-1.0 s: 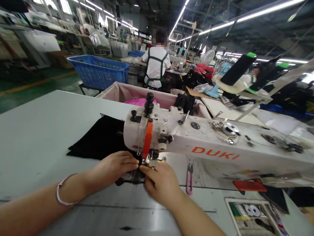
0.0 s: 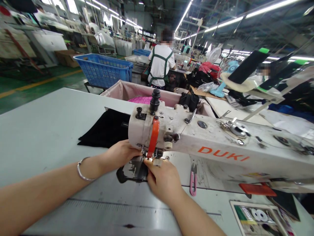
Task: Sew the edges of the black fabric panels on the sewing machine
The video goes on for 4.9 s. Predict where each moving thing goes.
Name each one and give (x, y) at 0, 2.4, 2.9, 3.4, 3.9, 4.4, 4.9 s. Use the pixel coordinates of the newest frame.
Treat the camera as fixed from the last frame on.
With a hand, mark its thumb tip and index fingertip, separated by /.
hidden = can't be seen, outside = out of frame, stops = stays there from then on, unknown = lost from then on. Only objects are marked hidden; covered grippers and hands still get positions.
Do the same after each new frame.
black zippered fabric pouch with label: (108, 130) hidden hidden (102, 197) (98, 204) (100, 203) (100, 202)

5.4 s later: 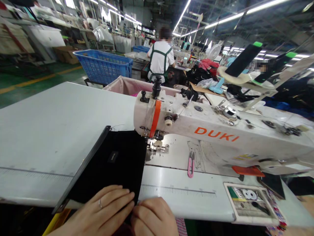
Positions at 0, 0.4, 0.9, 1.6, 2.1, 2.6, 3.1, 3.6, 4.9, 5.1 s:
black zippered fabric pouch with label: (110, 167) (117, 154) (122, 138) (123, 123) (123, 119) (113, 144) (98, 181) (101, 163) (105, 155) (106, 153)
left hand: (112, 213)/(133, 207) (117, 197)/(137, 197) (130, 171)/(142, 173) (139, 144)/(145, 148) (140, 139)/(146, 143) unknown
right hand: (126, 228)/(126, 221) (138, 192)/(132, 194) (143, 177)/(138, 171) (149, 159)/(146, 150) (151, 157)/(146, 153) (157, 152)/(154, 153) (150, 164)/(143, 163) (152, 185)/(140, 180) (154, 176)/(140, 173) (154, 170)/(142, 169)

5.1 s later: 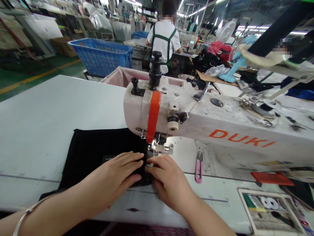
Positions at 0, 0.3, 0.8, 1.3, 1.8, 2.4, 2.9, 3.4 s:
black zippered fabric pouch with label: (101, 156) (104, 159) (109, 143) (111, 132) (112, 127) (112, 125) (112, 125) (107, 126)
left hand: (137, 173)/(147, 161) (137, 187)/(145, 169) (138, 170)/(146, 161) (142, 154)/(148, 148) (141, 150)/(144, 152) (143, 145)/(145, 148) (143, 143)/(146, 146) (142, 142)/(144, 145)
right hand: (157, 174)/(142, 173) (156, 173)/(148, 178) (155, 166)/(143, 160) (157, 160)/(148, 152) (154, 153)/(156, 157) (156, 153)/(149, 153) (156, 152)/(149, 152) (153, 151)/(149, 153)

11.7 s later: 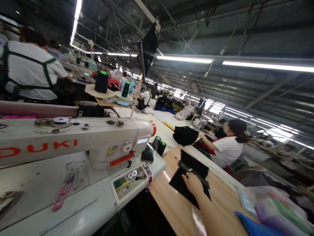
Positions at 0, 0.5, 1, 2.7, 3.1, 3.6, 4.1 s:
black fabric panels with gold zipper: (190, 178) (163, 201) outside hidden hidden hidden hidden

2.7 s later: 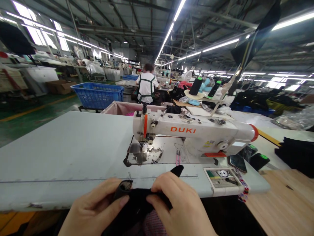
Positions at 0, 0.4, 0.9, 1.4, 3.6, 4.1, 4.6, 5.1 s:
black fabric panels with gold zipper: (137, 206) (134, 209) (136, 214) (134, 215) (104, 159) (105, 159) stops
left hand: (128, 196)/(127, 187) (129, 194)/(127, 186) (127, 199)/(127, 187) (126, 202)/(125, 191) unknown
right hand: (156, 196)/(154, 198) (148, 207)/(154, 198) (144, 196)/(145, 202) (147, 204)/(149, 208) (140, 161)/(138, 163) (140, 162)/(136, 162) (142, 161)/(137, 162) (142, 163)/(138, 163)

